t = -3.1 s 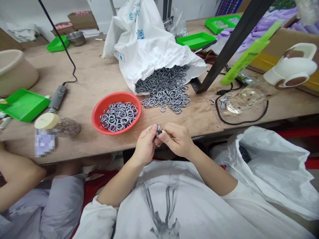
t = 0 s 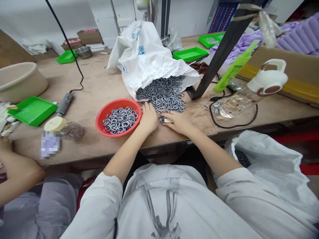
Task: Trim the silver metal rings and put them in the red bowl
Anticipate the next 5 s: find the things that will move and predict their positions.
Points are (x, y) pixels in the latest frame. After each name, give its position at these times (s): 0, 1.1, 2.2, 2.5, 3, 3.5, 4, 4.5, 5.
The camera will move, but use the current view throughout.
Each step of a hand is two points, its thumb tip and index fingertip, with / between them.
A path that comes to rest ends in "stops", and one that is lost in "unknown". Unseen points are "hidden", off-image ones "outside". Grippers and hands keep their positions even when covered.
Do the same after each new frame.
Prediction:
small trimming knife: (166, 120) (165, 131) (160, 141) (160, 141) (156, 128) (170, 125) (169, 126) (165, 134) (161, 140)
bunch of silver metal rings: (156, 106) (163, 118) stops
silver metal ring: hidden (156, 136) (154, 139) (156, 142) (139, 139) hidden hidden hidden hidden
silver metal ring: hidden (153, 129) (153, 129) (153, 129) (156, 129) (159, 130) (162, 131) (160, 135) (158, 135)
left hand: (154, 116)/(150, 105) (160, 137)/(154, 129) (154, 132)/(152, 144) (156, 136)/(154, 148) (141, 133)/(143, 133) unknown
right hand: (163, 124)/(160, 115) (160, 135)/(160, 136) (159, 140)/(165, 146) (159, 136)/(167, 144) (154, 130)/(156, 131) (161, 124)/(164, 131) (160, 127)/(160, 132) (159, 136)/(156, 133) (157, 142)/(166, 145)

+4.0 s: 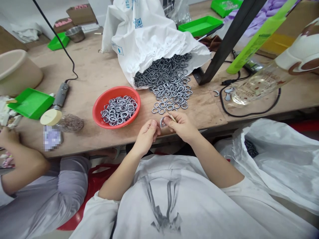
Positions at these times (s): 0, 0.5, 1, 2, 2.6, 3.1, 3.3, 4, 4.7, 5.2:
small trimming knife: (171, 117) (167, 126) (162, 132) (164, 113) (168, 127) (164, 124) (163, 125) (159, 111) (167, 123) (161, 129)
silver metal ring: (163, 122) (161, 127) (158, 127) (145, 135) hidden hidden hidden hidden hidden hidden
silver metal ring: hidden hidden hidden hidden (160, 124) (159, 129) (156, 128) hidden hidden hidden
silver metal ring: (155, 110) (155, 110) (155, 110) (155, 110) (155, 110) (155, 110) (155, 110) (158, 116) (161, 123) (157, 123)
left hand: (158, 120)/(159, 127) (164, 124)/(161, 131) (161, 123)/(157, 134) (150, 124)/(146, 129) (161, 123)/(160, 129) (161, 126)/(160, 130) (158, 125)/(155, 133) (125, 110)/(126, 108) (161, 123)/(160, 132) (158, 122)/(155, 130)
right hand: (161, 118)/(162, 123) (159, 129)/(157, 125) (157, 135)/(167, 138) (165, 113)/(164, 110) (160, 128)/(155, 119) (159, 128)/(158, 125) (159, 127)/(161, 129) (156, 115)/(157, 109) (156, 127)/(159, 122) (157, 132)/(163, 135)

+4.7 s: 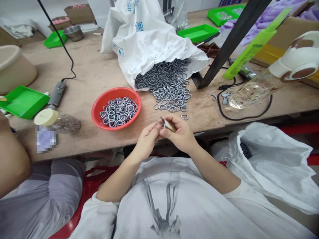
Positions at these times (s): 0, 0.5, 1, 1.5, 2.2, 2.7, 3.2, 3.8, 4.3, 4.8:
small trimming knife: (169, 125) (163, 131) (180, 111) (187, 113) (164, 132) (168, 112) (155, 108) (166, 120) (160, 130) (162, 107)
silver metal ring: (162, 124) (159, 124) (163, 133) (157, 132) hidden hidden hidden hidden hidden hidden
silver metal ring: (185, 117) (185, 117) hidden hidden (159, 127) (167, 143) (145, 130) hidden hidden hidden
silver metal ring: (157, 107) (157, 107) (157, 107) (157, 107) (157, 107) (157, 107) (156, 115) (156, 126) (156, 125) (153, 129)
silver metal ring: hidden hidden hidden hidden hidden hidden hidden (163, 107) (163, 107) (161, 116)
left hand: (163, 125)/(161, 133) (160, 123)/(156, 132) (163, 127)/(158, 139) (159, 127)/(160, 125) (160, 123)/(157, 134) (165, 136)/(162, 148) (148, 123)/(149, 125) (156, 121)/(155, 133) (157, 121)/(152, 132) (155, 126)/(157, 130)
right hand: (158, 129)/(161, 124) (159, 133)/(164, 136) (177, 112)/(179, 122) (183, 115)/(185, 114) (162, 133)/(169, 138) (163, 112)/(170, 118) (156, 110)/(156, 109) (158, 123)/(157, 122) (154, 133)/(164, 137) (160, 111)/(164, 107)

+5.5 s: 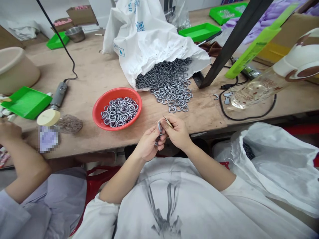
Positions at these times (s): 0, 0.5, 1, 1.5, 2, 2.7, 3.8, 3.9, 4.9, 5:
small trimming knife: (168, 122) (169, 121) (163, 133) (172, 110) (175, 114) (173, 121) (163, 134) (163, 134) (171, 124) (174, 118)
silver metal ring: (172, 110) (172, 110) (172, 110) (169, 115) (165, 120) (162, 129) (159, 130) (159, 130) hidden hidden
left hand: (164, 125)/(162, 133) (164, 124)/(159, 133) (160, 124)/(155, 134) (123, 110)/(123, 102) (135, 111)/(136, 111) (162, 123)/(161, 135) (159, 123)/(157, 136) (159, 125)/(158, 137) (162, 122)/(162, 132) (163, 122)/(160, 133)
right hand: (160, 121)/(159, 127) (162, 124)/(162, 127) (158, 134)/(168, 138) (170, 113)/(173, 112) (168, 114)/(166, 119) (162, 123)/(163, 120) (158, 137)/(165, 141) (159, 135)/(166, 140) (163, 124)/(163, 121) (165, 122)/(164, 123)

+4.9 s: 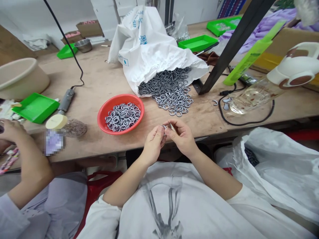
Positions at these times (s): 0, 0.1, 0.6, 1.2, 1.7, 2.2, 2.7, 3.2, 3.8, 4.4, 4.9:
small trimming knife: (172, 128) (175, 123) (172, 136) (179, 113) (172, 122) (171, 122) (165, 135) (174, 113) (173, 119) (166, 127) (168, 114)
silver metal ring: (164, 127) (164, 131) (165, 132) (155, 131) hidden hidden hidden hidden hidden hidden hidden
silver metal ring: hidden hidden hidden hidden (165, 129) (162, 131) (162, 130) (163, 138) hidden hidden hidden
silver metal ring: hidden hidden hidden hidden hidden hidden hidden hidden (167, 128) (156, 128) (161, 136)
left hand: (164, 126)/(163, 136) (164, 127)/(162, 138) (165, 131)/(162, 141) (159, 129)/(160, 125) (165, 126)/(164, 133) (162, 125)/(160, 136) (162, 125)/(159, 136) (163, 131)/(160, 144) (161, 123)/(164, 128) (158, 122)/(157, 133) (156, 125)/(153, 138)
right hand: (165, 128)/(165, 125) (166, 126)/(165, 128) (167, 132)/(176, 138) (176, 116)/(180, 114) (165, 124)/(166, 129) (164, 127)/(163, 127) (160, 137)/(169, 141) (169, 115)/(174, 118) (166, 121)/(168, 124) (161, 127)/(162, 130) (165, 115)/(170, 121)

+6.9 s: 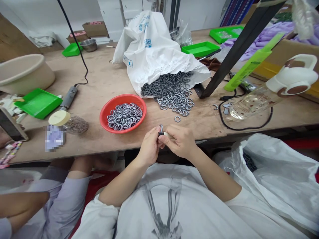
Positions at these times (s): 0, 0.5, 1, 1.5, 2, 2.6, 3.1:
small trimming knife: (164, 134) (181, 113) (173, 127) (170, 132) (167, 136) (169, 109) (170, 113)
silver metal ring: (161, 129) (163, 136) hidden hidden hidden hidden hidden
silver metal ring: (177, 119) (177, 119) (162, 129) (164, 131) (163, 133) hidden hidden
left hand: (165, 127)/(159, 136) (165, 131)/(162, 141) (161, 127)/(164, 131) (165, 130)/(166, 136) (164, 128)/(161, 137) (130, 113)/(132, 110) (161, 124)/(162, 117)
right hand: (160, 136)/(168, 139) (174, 117)/(178, 122) (166, 126)/(166, 129) (164, 135)/(162, 129) (164, 137)/(167, 144) (163, 113)/(166, 107) (167, 115)/(168, 116)

